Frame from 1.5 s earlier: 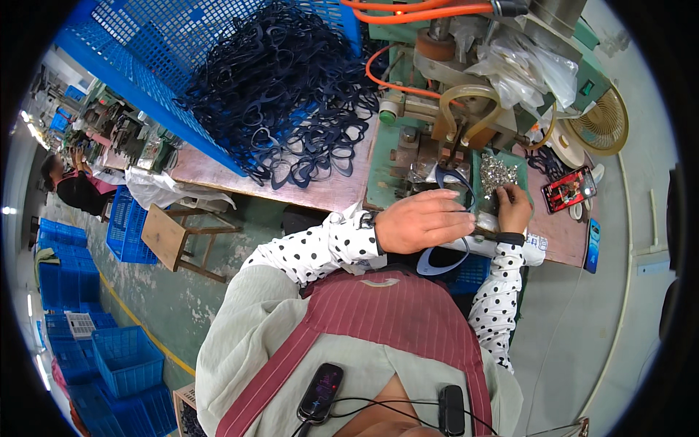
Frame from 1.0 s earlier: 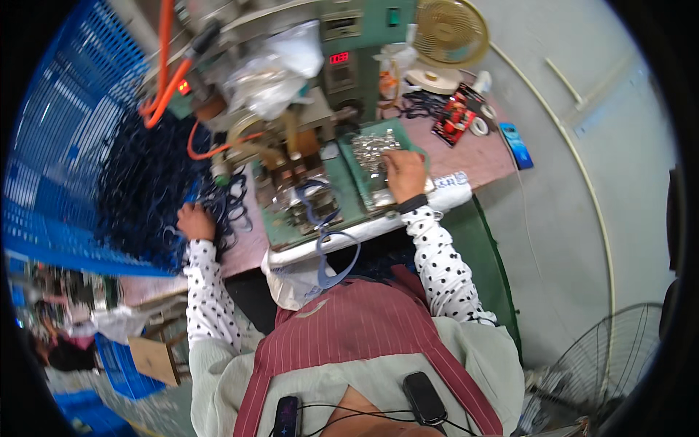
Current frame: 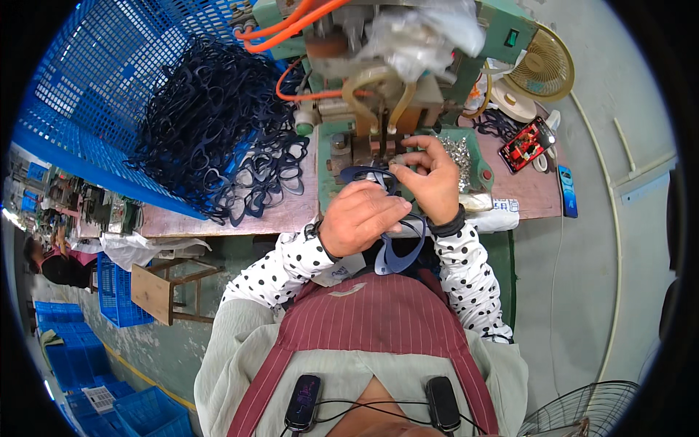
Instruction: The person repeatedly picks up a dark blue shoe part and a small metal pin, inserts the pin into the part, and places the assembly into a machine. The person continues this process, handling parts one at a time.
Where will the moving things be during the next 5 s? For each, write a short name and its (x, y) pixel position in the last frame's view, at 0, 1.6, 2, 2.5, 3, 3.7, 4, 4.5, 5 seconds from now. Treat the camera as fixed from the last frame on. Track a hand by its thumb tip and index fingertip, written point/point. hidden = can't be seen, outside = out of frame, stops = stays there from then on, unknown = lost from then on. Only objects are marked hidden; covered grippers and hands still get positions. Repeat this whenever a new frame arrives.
dark blue shoe part: (382, 191) (409, 229) (409, 229) (409, 229) hidden hidden hidden hidden hidden
dark blue shoe part: hidden hidden (295, 184) (383, 196) (399, 217) stops
dark blue shoe part: hidden hidden hidden hidden hidden hidden hidden (304, 174) (388, 194)
left hand: (398, 228)/(407, 206) (284, 170)/(289, 161) (305, 175)/(305, 165) (390, 225)/(410, 211) (393, 232)/(423, 220) (352, 211)/(355, 196) (275, 156)/(277, 152) (303, 172)/(310, 168) (400, 224)/(410, 209)
right hand: (392, 167)/(404, 144) (456, 165)/(459, 161) (434, 158)/(432, 151) (390, 166)/(403, 143) (447, 154)/(460, 138) (459, 165)/(462, 162) (461, 163)/(463, 160) (440, 159)/(441, 151) (394, 167)/(407, 143)

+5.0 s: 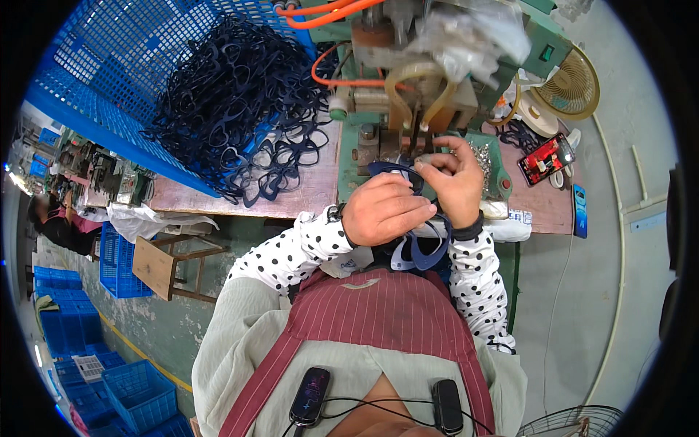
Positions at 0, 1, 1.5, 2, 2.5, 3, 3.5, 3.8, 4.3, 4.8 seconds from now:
dark blue shoe part: (406, 191) (421, 211) (416, 211) (416, 211) (415, 210) hidden hidden hidden hidden hidden
dark blue shoe part: hidden hidden hidden (318, 138) (297, 149) (389, 200) (407, 214) (413, 211) stops
left hand: (419, 222)/(432, 208) (416, 225)/(437, 217) (331, 132)/(317, 126) (321, 150)/(313, 136) (289, 128)/(287, 129) (379, 180)/(388, 176) (404, 196)/(412, 194) (412, 193)/(426, 191) (392, 204)/(395, 196) (296, 186)/(293, 175)
right hand: (418, 164)/(433, 142) (473, 173)/(480, 170) (479, 168)/(483, 167) (479, 168)/(482, 166) (426, 168)/(425, 156) (409, 156)/(433, 129) (431, 149)/(451, 129) (478, 168)/(488, 159) (476, 172)/(480, 171) (485, 166)/(487, 165)

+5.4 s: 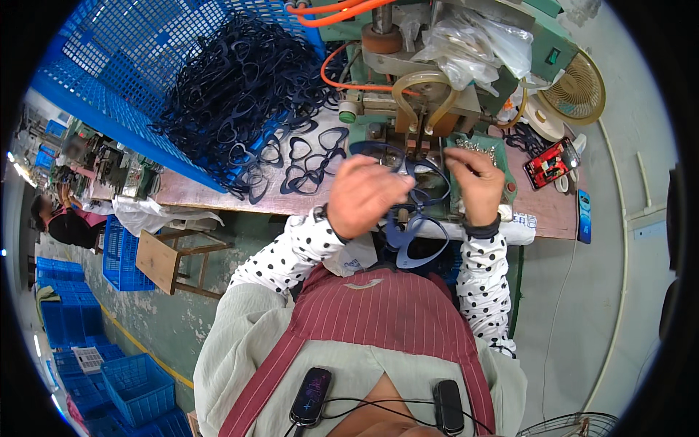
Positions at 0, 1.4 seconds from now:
dark blue shoe part: (384, 175) (422, 212)
left hand: (399, 195)/(409, 179) (409, 222)/(423, 209)
right hand: (451, 164)/(449, 151) (486, 173)/(487, 170)

